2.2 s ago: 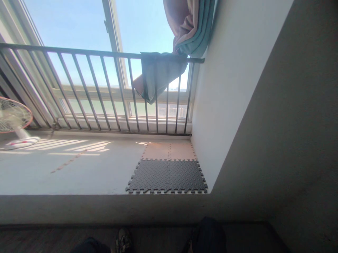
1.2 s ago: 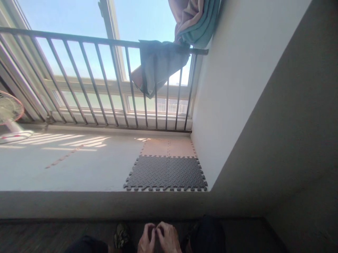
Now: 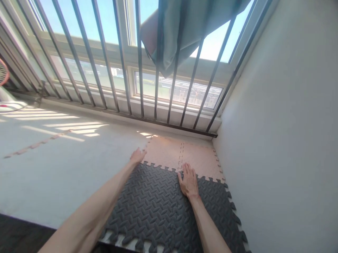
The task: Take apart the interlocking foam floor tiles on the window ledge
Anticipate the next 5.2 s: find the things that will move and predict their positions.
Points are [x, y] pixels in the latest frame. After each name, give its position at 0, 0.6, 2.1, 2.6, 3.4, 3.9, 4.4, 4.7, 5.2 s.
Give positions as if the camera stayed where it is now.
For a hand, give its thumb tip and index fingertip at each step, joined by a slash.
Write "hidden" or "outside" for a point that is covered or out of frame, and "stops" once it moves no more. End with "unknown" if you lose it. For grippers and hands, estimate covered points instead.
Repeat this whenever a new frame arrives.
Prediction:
pink foam tile: [164, 152] [163, 146] hidden [165, 144] [162, 146] [166, 140] [159, 158] [132, 174] [97, 173]
left hand: [146, 151]/[140, 149] [155, 143]/[150, 139] unknown
right hand: [180, 173]/[184, 165] [183, 165]/[184, 157] [184, 159]/[184, 154] [184, 159]/[184, 153] [184, 155]/[184, 150] [185, 172]/[183, 165] [185, 183]/[186, 176] [142, 209]/[149, 196] [182, 229]/[177, 221]

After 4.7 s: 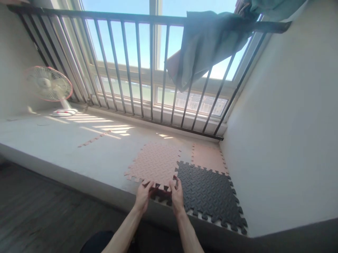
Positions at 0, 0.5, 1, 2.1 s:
pink foam tile: [156, 164] [132, 162] [108, 160] [108, 160]
pink foam tile: [208, 157] [208, 157] [208, 157] [213, 152]
right hand: [172, 179]/[173, 175] [196, 194]/[192, 192] [210, 190]/[207, 187] [202, 178]/[202, 170]

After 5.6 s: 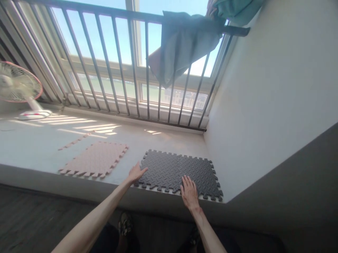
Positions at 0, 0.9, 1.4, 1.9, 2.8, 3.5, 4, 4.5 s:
dark gray foam tile: [160, 170] [163, 164] [157, 160] [162, 184] hidden [96, 158] stops
left hand: [148, 167]/[142, 164] [153, 163]/[152, 155] [144, 163]/[139, 154] [134, 190]/[139, 187] unknown
right hand: [182, 185]/[182, 177] [182, 171]/[181, 164] [181, 170]/[181, 165] [184, 190]/[185, 184] [189, 226]/[186, 222] [191, 227]/[188, 224] [213, 206]/[212, 200] [220, 196]/[221, 193]

